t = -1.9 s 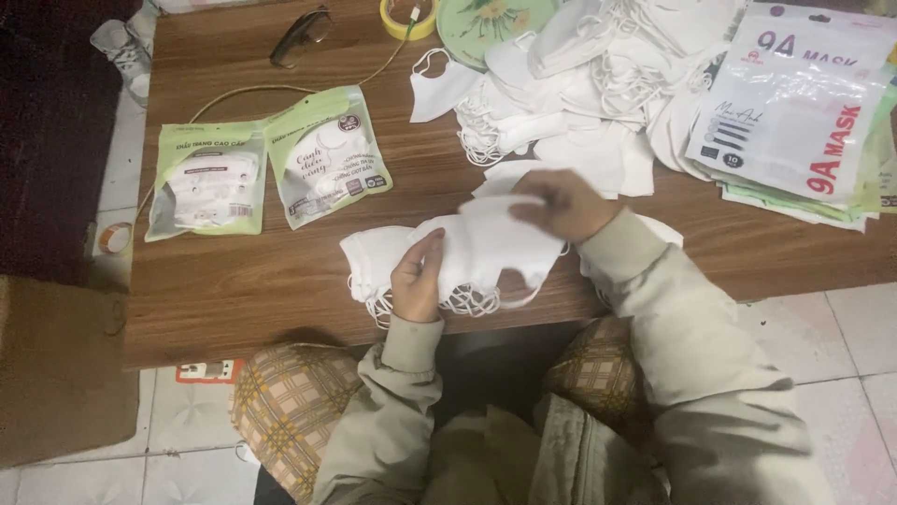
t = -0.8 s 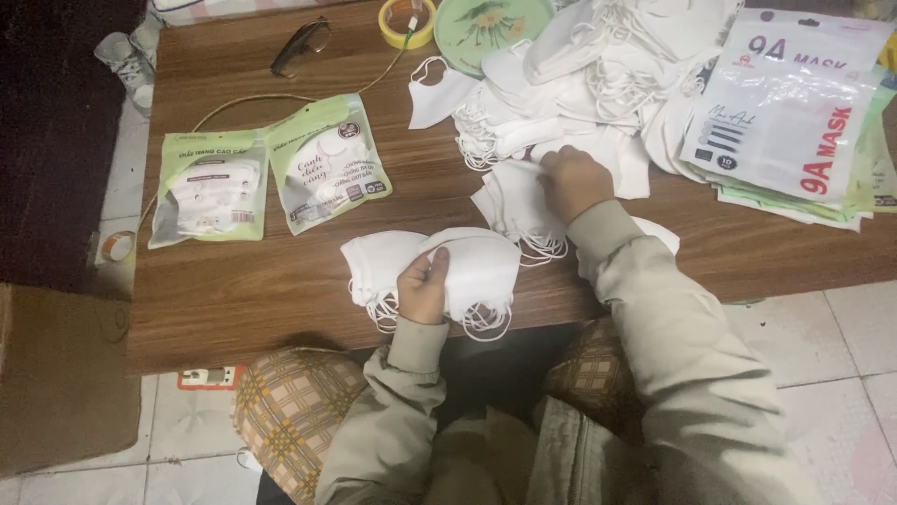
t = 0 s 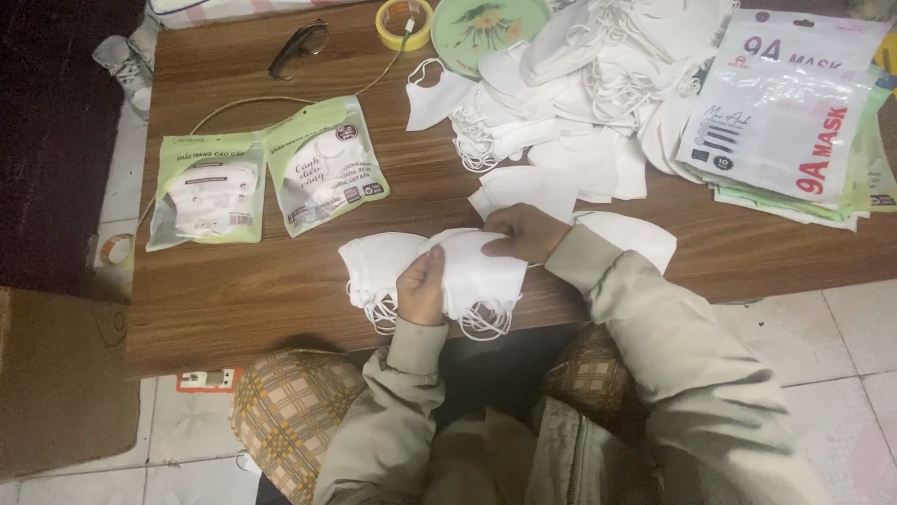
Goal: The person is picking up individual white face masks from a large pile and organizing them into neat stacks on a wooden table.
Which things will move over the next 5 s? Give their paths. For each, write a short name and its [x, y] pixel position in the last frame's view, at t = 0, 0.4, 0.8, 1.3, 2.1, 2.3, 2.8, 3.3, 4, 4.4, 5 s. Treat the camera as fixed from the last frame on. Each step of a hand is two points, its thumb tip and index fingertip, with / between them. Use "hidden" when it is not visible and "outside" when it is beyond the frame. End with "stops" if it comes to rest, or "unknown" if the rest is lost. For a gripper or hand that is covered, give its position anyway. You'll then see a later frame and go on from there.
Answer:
white face mask: [527, 191] [527, 191] [527, 191] [522, 196] [476, 261] hidden hidden hidden hidden hidden hidden
white face mask: hidden hidden hidden hidden [518, 198] [518, 198] [518, 198] [518, 198] [502, 199] [480, 265] hidden
left hand: [439, 245]/[455, 249] [443, 254]/[454, 256] [446, 254]/[449, 245] [443, 252]/[449, 239] [432, 251]/[441, 242] [431, 250]/[438, 241] [433, 251]/[441, 243] [434, 249]/[444, 241] [432, 249]/[441, 244] [435, 250]/[441, 238] [443, 263]/[424, 230]
right hand: [484, 247]/[483, 237] [534, 195]/[536, 163] [539, 196]/[543, 170] [543, 169]/[543, 158] [483, 229]/[479, 221] [527, 199]/[527, 168] [538, 201]/[540, 171] [545, 193]/[546, 176] [512, 188]/[514, 184] [482, 245]/[483, 235] [542, 202]/[545, 178]

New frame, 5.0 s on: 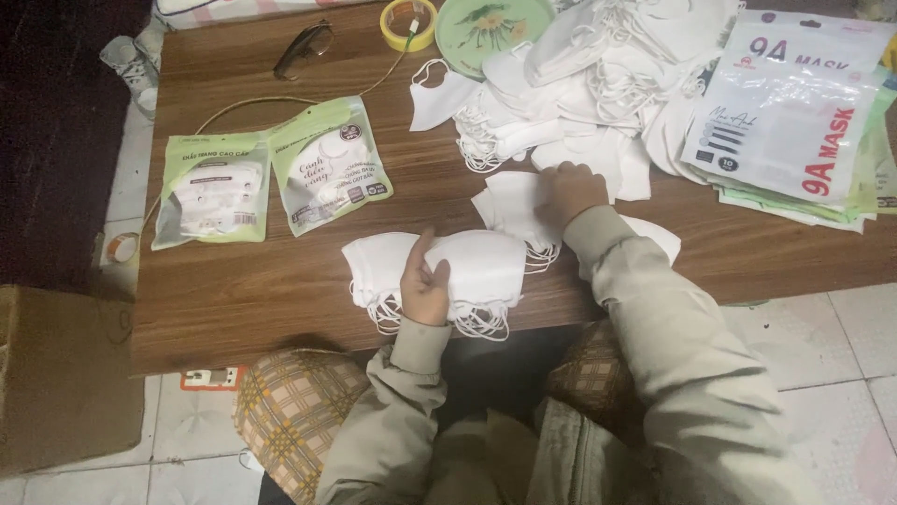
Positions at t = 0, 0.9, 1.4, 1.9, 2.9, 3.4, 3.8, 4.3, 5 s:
stack of white face masks: [481, 269] [482, 276] [475, 286] [488, 278] [489, 279] [475, 289] [479, 301] [469, 292] [488, 295]
white face mask: [521, 203] [524, 210] [502, 265] [488, 285] hidden hidden hidden hidden hidden
white face mask: hidden hidden hidden [508, 212] [524, 209] [511, 266] [485, 290] [471, 285] hidden
left hand: [445, 263]/[426, 231] [449, 275]/[466, 260] [443, 262]/[457, 259] [448, 266]/[452, 261] [454, 267]/[452, 264] [447, 270]/[448, 266] [442, 272]/[449, 259] [430, 281]/[412, 254] [451, 288]/[458, 271]
right hand: [545, 203]/[548, 179] [539, 191]/[544, 173] [510, 243]/[511, 223] [518, 226]/[520, 214] [525, 207]/[535, 187] [514, 258]/[516, 244] [477, 285]/[477, 278] [475, 274]/[466, 251] [523, 247]/[526, 201]

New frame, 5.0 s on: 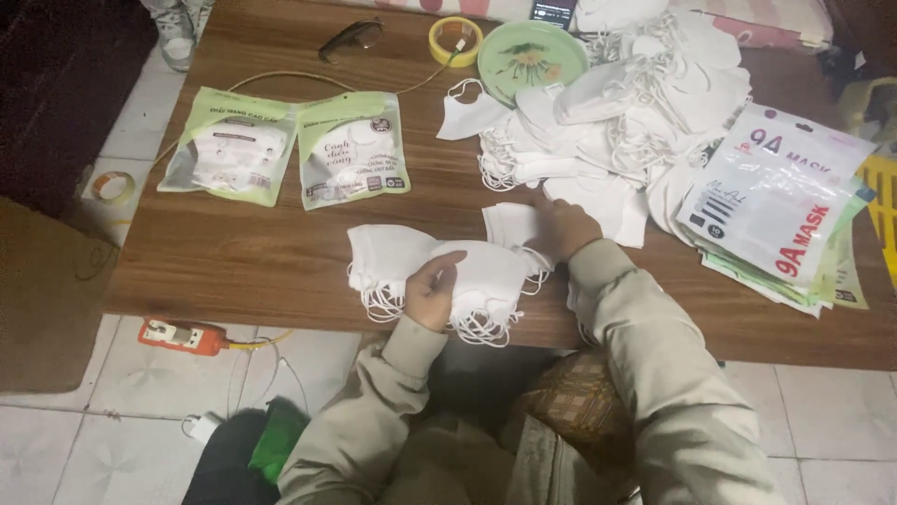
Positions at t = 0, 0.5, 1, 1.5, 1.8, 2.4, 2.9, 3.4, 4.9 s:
stack of white face masks: [485, 279] [499, 272] [511, 277] [511, 268] [517, 265] [516, 266] [526, 267] [523, 263] [516, 265]
white face mask: [516, 224] [527, 224] [513, 243] [508, 266] hidden hidden hidden hidden hidden
white face mask: hidden hidden hidden [512, 228] [512, 228] [528, 213] [491, 254] [492, 267] hidden
white face mask: hidden hidden hidden hidden hidden hidden [500, 203] [505, 222] [497, 267]
left hand: [452, 266]/[462, 252] [450, 263]/[457, 248] [450, 248]/[461, 244] [445, 248]/[448, 248] [456, 254]/[453, 249] [447, 251]/[450, 249] [441, 243]/[454, 241] [449, 252]/[453, 247] [463, 255]/[463, 259]
right hand: [524, 246]/[534, 206] [528, 230]/[534, 222] [496, 265]/[495, 225] [495, 229]/[501, 207] [524, 236]/[527, 200] [550, 191]/[548, 183] [498, 228]/[496, 215] [519, 225]/[519, 196] [568, 208]/[567, 200]

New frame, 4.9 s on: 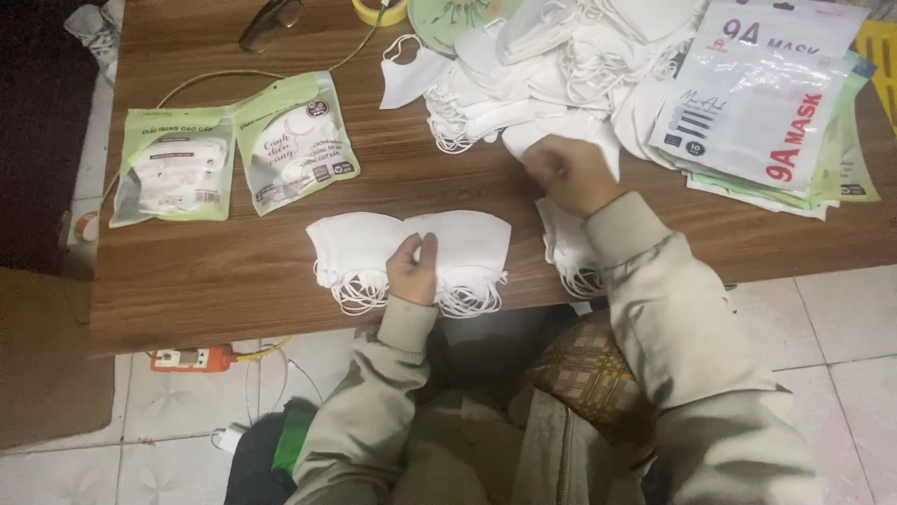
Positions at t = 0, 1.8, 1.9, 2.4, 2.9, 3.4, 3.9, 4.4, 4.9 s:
stack of white face masks: [467, 247] [453, 192] stops
stack of white face masks: hidden [467, 248] [467, 247] [463, 246] [465, 245] [443, 241] [453, 255] [463, 249] [464, 250]
white face mask: [572, 231] [572, 231] [572, 231] [572, 231] [564, 222] [526, 218] [472, 256] [466, 249] hidden
white face mask: hidden hidden hidden hidden hidden hidden [583, 211] [583, 211] [566, 223]
left hand: [430, 237]/[432, 242] [423, 237]/[435, 233] [421, 238]/[431, 231] [418, 242]/[427, 234] [420, 239]/[429, 232] [405, 238]/[414, 232] [429, 239]/[439, 232] [416, 242]/[426, 234] [415, 243]/[426, 235]
right hand: [527, 165]/[525, 158] [578, 205]/[574, 185] [574, 199]/[574, 185] [567, 213]/[563, 185] [570, 192]/[563, 183] [521, 175]/[520, 158] [449, 228]/[451, 216] [559, 214]/[555, 187] [555, 127]/[557, 100]

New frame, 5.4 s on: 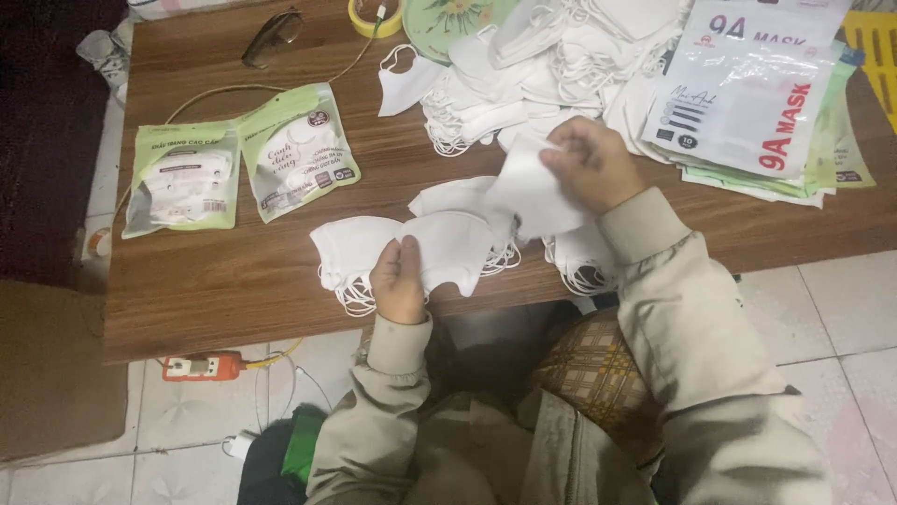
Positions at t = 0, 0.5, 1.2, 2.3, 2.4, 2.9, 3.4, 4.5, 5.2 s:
stack of white face masks: [448, 250] [467, 263] [469, 259] [455, 251] [448, 251] [472, 259] [471, 260] [477, 260] [429, 229]
white face mask: [534, 188] [494, 263] [480, 261] hidden hidden hidden hidden hidden hidden
white face mask: hidden [596, 226] [596, 226] [549, 176] [532, 215] [488, 247] [481, 249] [482, 255] hidden
left hand: [409, 243]/[421, 238] [437, 246]/[446, 240] [428, 246]/[436, 238] [412, 239]/[420, 233] [411, 240]/[419, 233] [442, 226]/[451, 221] [435, 230]/[445, 221] [454, 237]/[445, 222] [428, 239]/[426, 216]
right hand: [537, 158]/[544, 146] [461, 232]/[459, 222] [565, 233]/[557, 199] [539, 144]/[545, 125] [523, 171]/[526, 146] [469, 210]/[463, 200] [465, 207]/[463, 201] [460, 217]/[455, 197] [586, 214]/[585, 193]

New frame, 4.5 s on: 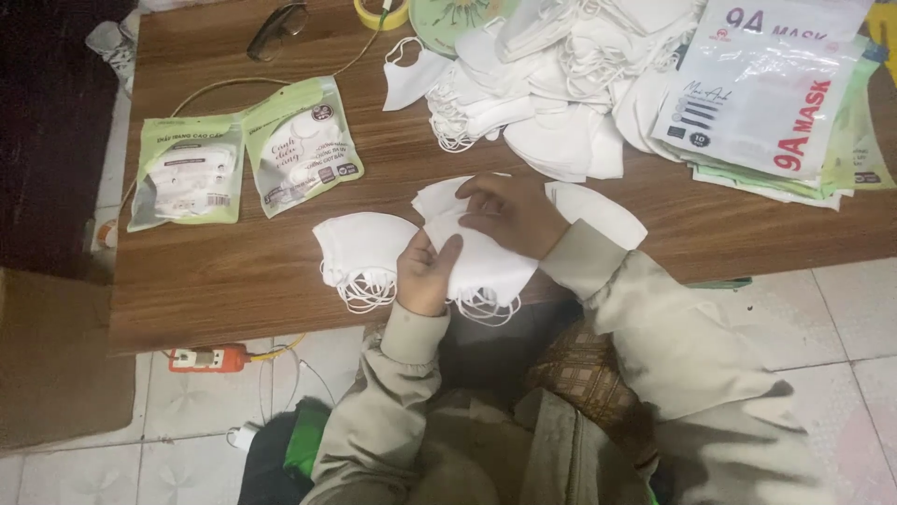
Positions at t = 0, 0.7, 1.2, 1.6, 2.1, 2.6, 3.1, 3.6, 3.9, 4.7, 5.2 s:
stack of white face masks: [482, 258] [434, 226] [449, 224] [455, 227] [453, 231] [462, 254] [465, 245] [468, 249] [467, 247] [467, 241] [483, 245]
white face mask: [601, 212] [601, 212] [601, 212] [601, 212] [581, 219] [489, 254] [483, 244] hidden hidden hidden hidden
white face mask: hidden hidden hidden hidden hidden hidden [571, 234] [571, 234] [579, 212] [500, 238] [489, 244]
left hand: [459, 234]/[450, 219] [432, 236]/[431, 212] [432, 239]/[420, 213] [432, 240]/[419, 217] [428, 241]/[417, 222] [433, 236]/[433, 225] [425, 232]/[430, 226] [430, 234]/[435, 228] [424, 233]/[430, 228] [433, 217]/[443, 219] [460, 218]/[462, 212]
right hand: [466, 214]/[461, 193] [595, 211]/[595, 190] [600, 204]/[590, 199] [580, 223]/[581, 208] [595, 182]/[602, 170] [484, 234]/[480, 202] [555, 215]/[555, 192] [579, 235]/[581, 185] [590, 181]/[591, 164] [499, 201]/[493, 181] [490, 202]/[488, 189]

